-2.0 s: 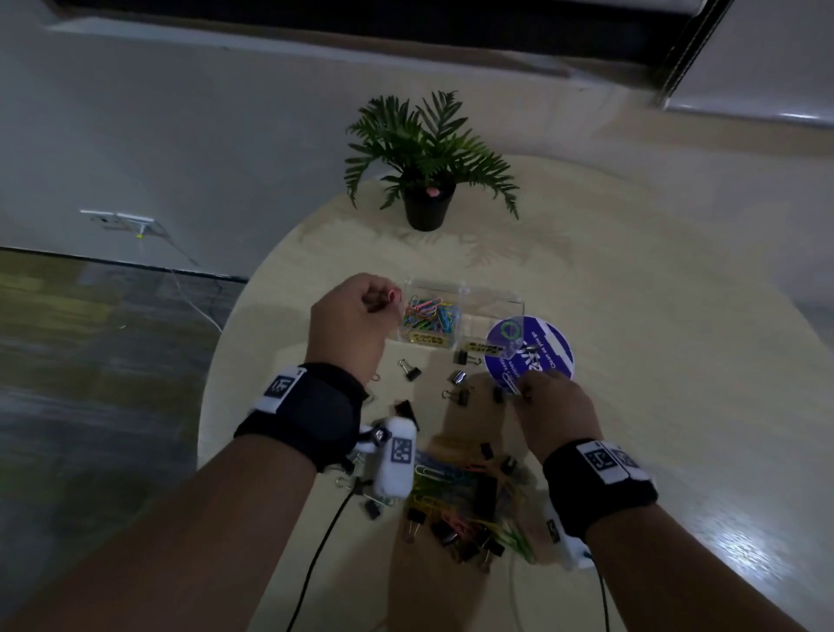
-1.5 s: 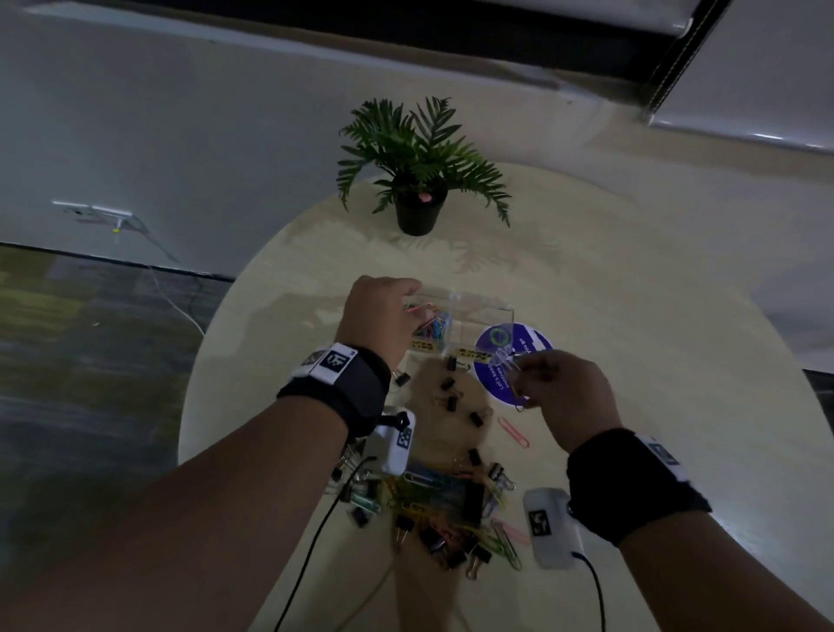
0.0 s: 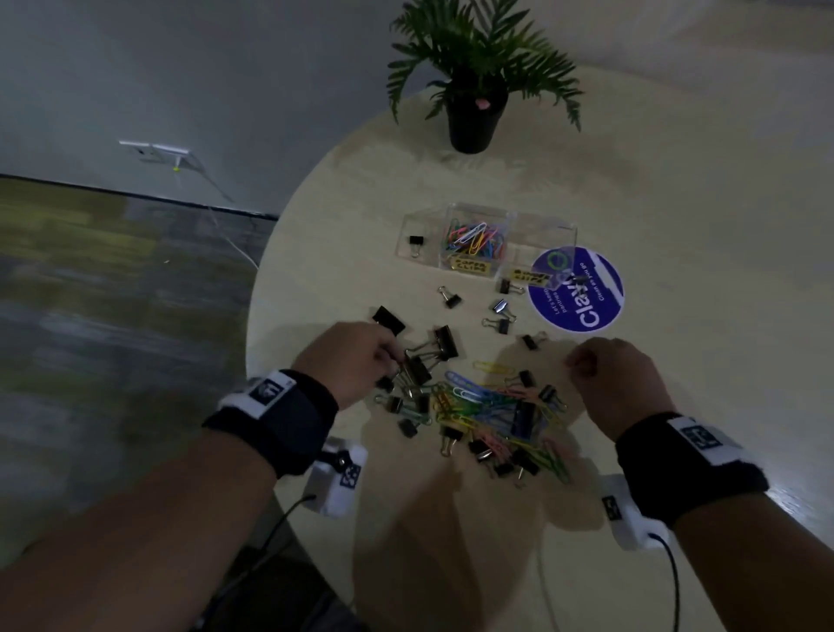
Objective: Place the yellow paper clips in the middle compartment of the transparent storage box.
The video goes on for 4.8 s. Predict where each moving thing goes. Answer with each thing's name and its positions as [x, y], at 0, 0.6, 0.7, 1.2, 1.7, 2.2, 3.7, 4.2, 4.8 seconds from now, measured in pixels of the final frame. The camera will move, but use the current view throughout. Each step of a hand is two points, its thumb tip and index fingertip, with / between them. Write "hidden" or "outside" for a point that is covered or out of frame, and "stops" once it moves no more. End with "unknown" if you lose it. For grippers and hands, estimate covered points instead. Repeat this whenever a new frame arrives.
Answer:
left hand: [391, 357]/[401, 358] [341, 319]/[343, 319] [342, 327]/[344, 326] [373, 346]/[375, 346] [388, 330]/[386, 330] [400, 304]/[400, 302] [479, 443]/[493, 423] [479, 386]/[454, 383] [473, 389]/[466, 378]
right hand: [579, 367]/[568, 366] [508, 383]/[498, 385] [500, 401]/[489, 403] [510, 405]/[501, 404] [490, 382]/[479, 379] [476, 383]/[477, 384] [546, 432]/[534, 411] [565, 448]/[571, 458] [548, 449]/[554, 449]

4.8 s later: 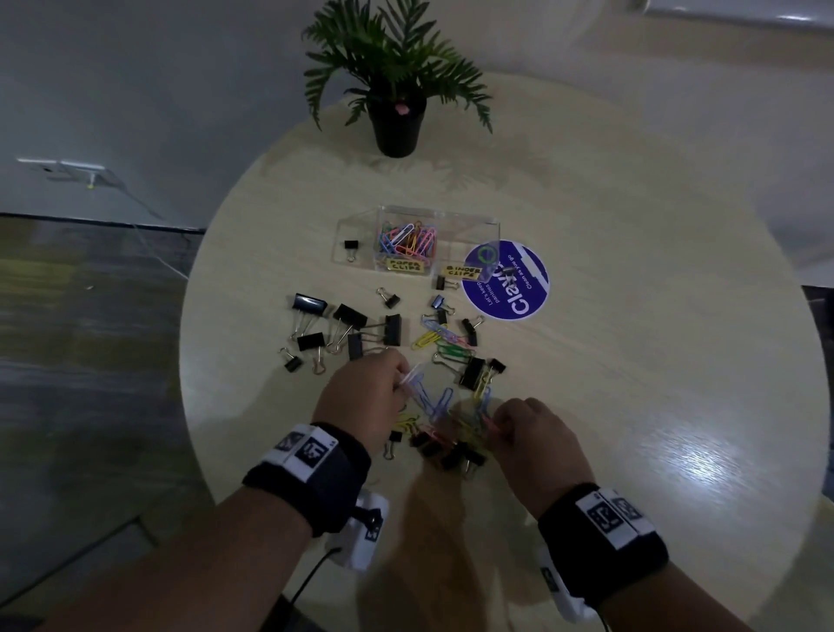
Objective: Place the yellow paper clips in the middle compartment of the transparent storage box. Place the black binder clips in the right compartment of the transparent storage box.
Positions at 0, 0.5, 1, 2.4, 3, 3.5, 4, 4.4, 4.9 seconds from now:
blue and white paper clips: [409, 377] [414, 380] [389, 251] hidden hidden hidden hidden hidden hidden
blue paper clip: [483, 410] [476, 398] [485, 306] hidden hidden hidden hidden hidden hidden
green paper clips: hidden hidden hidden [389, 391] [389, 391] [389, 391] [391, 381] [401, 384] [383, 334]
yellow and green paper clips: hidden hidden hidden [433, 355] [433, 355] [433, 355] [432, 361] [461, 357] [458, 305]
left hand: [416, 384]/[408, 374] [409, 383]/[405, 382] [393, 254]/[394, 259] [361, 305]/[358, 290] [390, 319]/[383, 266] [369, 412]/[366, 354] [368, 391]/[389, 372] [392, 402]/[394, 379] [387, 336]/[390, 336]
right hand: [491, 432]/[496, 432] [485, 413]/[491, 412] [487, 311]/[490, 311] [454, 415]/[460, 345] [428, 447]/[436, 375] [438, 430]/[451, 371] [439, 367]/[440, 360] [462, 361]/[457, 353] [456, 317]/[458, 303]

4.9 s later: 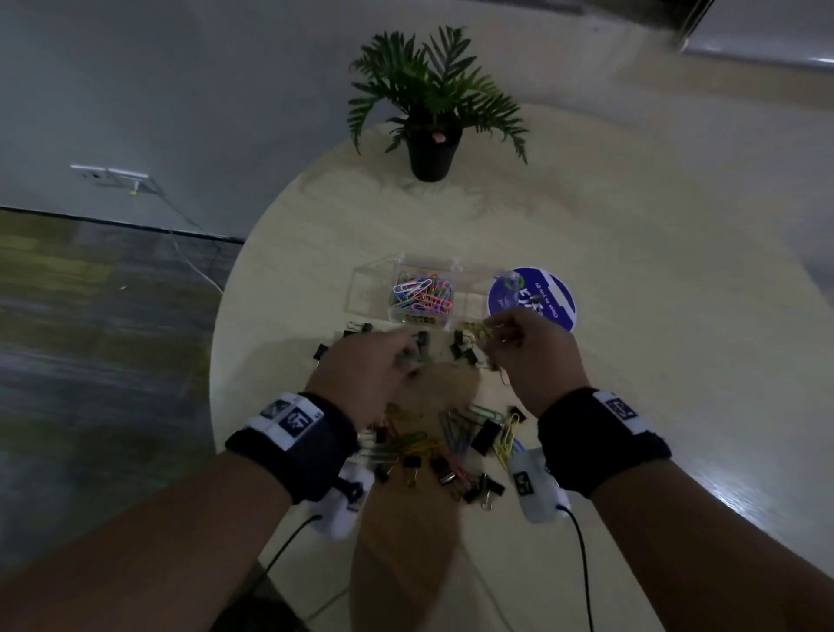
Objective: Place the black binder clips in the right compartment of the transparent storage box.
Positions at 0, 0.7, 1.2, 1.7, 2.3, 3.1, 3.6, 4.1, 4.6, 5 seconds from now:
green paper clips: [409, 356] [412, 284] hidden hidden hidden hidden hidden hidden hidden hidden
yellow and green paper clips: [485, 331] [425, 284] hidden hidden hidden hidden hidden hidden hidden hidden
green paper clips: hidden hidden hidden hidden [404, 415] [411, 414] [406, 368] [400, 315] [405, 285] hidden
blue paper clips: hidden [456, 434] [456, 434] [456, 434] [456, 434] [460, 432] [469, 397] [479, 361] [431, 267] hidden
left hand: [414, 358]/[416, 358] [377, 277]/[378, 271] [388, 418]/[392, 403] [387, 391]/[383, 394] [402, 393]/[405, 392] [403, 424]/[402, 412] [407, 422]/[400, 409] [406, 315]/[406, 316] [389, 277]/[391, 276] [377, 446]/[372, 438]
right hand: [483, 343]/[485, 329] [430, 273]/[428, 270] [483, 454]/[482, 421] [495, 406]/[500, 407] [468, 403]/[467, 404] [452, 438]/[462, 419] [450, 431]/[451, 420] [476, 382]/[475, 375] [442, 277]/[434, 275] [457, 438]/[471, 433]

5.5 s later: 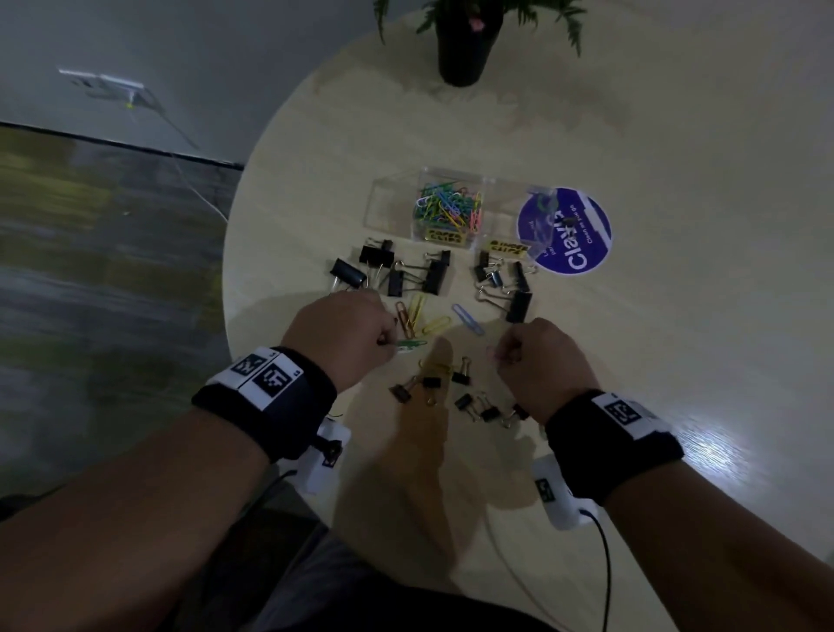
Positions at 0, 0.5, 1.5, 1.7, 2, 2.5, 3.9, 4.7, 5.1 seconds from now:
left hand: [396, 350]/[393, 342] [401, 359]/[392, 355] [413, 354]/[406, 351] [420, 306]/[418, 301] [414, 305]/[409, 299] [414, 238]/[404, 242] [393, 358]/[379, 284] [435, 429]/[432, 359] [407, 406]/[425, 391]
right hand: [501, 362]/[497, 363] [478, 322]/[468, 318] [499, 363]/[505, 360] [483, 343]/[473, 340] [452, 334]/[446, 332] [465, 336]/[457, 332] [480, 418]/[519, 348] [514, 425]/[510, 405] [575, 369]/[566, 344]

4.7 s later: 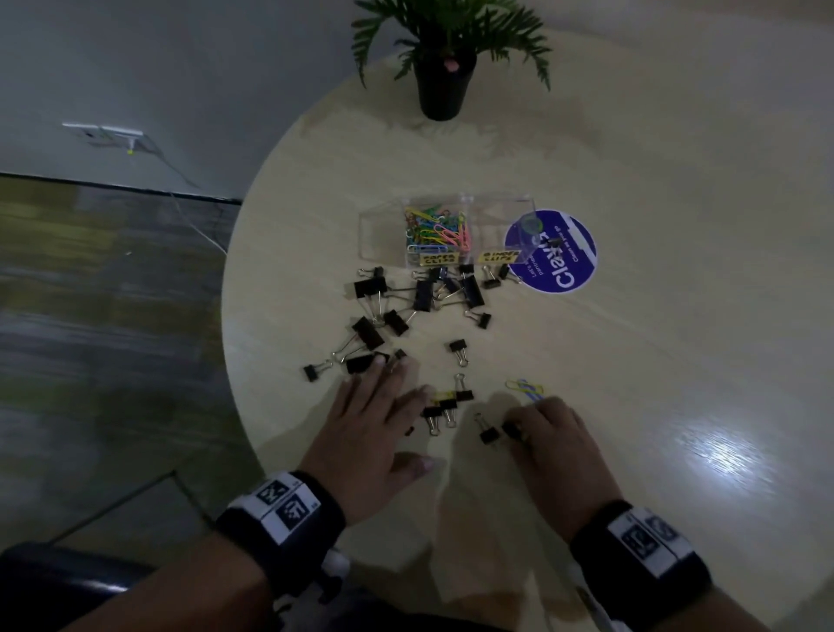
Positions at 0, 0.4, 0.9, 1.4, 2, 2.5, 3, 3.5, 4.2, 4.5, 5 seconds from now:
yellow and green paper clips: hidden [498, 362] [498, 362] [498, 362] [498, 362] [498, 362] [502, 364] [504, 353] [478, 328] [463, 353] [483, 229]
light blue paper clip: [532, 392] [532, 392] [517, 392] [502, 417] hidden hidden [407, 364] [391, 352] [365, 333] [372, 335] [404, 206]
left hand: [435, 457]/[429, 386] [406, 436]/[423, 419] [410, 405]/[415, 395] [441, 398]/[453, 366] [479, 469]/[483, 423] [442, 425]/[441, 426] [412, 376]/[410, 366] [376, 324]/[375, 328] [367, 331]/[367, 330] [387, 345]/[384, 348] [413, 212]/[409, 216]
right hand: [514, 447]/[509, 427] [570, 387]/[559, 364] [520, 399]/[524, 410] [539, 363]/[527, 344] [548, 365]/[533, 348] [527, 364]/[512, 366] [516, 366]/[501, 359] [509, 361]/[509, 358] [482, 338]/[485, 334] [468, 361]/[465, 357] [485, 240]/[492, 233]

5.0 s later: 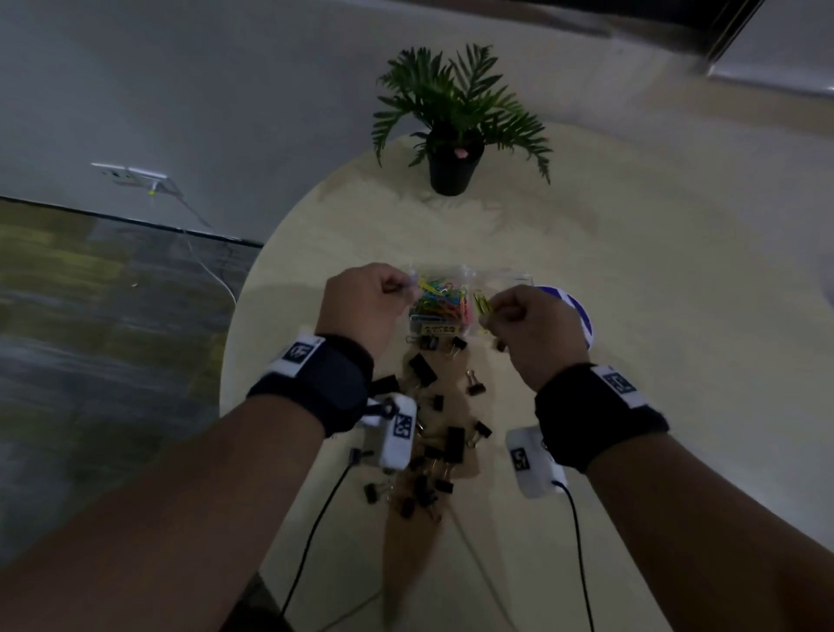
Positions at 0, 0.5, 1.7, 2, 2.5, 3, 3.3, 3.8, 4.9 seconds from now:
yellow and green paper clips: [483, 308] [445, 296] hidden hidden hidden hidden hidden hidden hidden
black binder clips: hidden hidden [393, 385] [390, 396] [392, 398] [478, 281] [506, 303] [468, 313] [468, 313]
black binder clips: hidden hidden [467, 381] [466, 386] [476, 396] [539, 359] [562, 320] [505, 282] [488, 320]
left hand: [418, 287]/[414, 290] [401, 257]/[402, 273] [403, 426]/[416, 395] [399, 414]/[413, 398] [404, 416]/[416, 394] [498, 291]/[507, 268] [518, 303]/[524, 277] [400, 298]/[399, 290] [371, 454]/[367, 425]
right hand: [485, 318]/[491, 312] [460, 284]/[460, 277] [466, 401]/[460, 373] [477, 394]/[459, 372] [486, 406]/[471, 389] [532, 374]/[521, 355] [550, 333]/[541, 316] [495, 286]/[494, 270] [500, 415]/[496, 374]

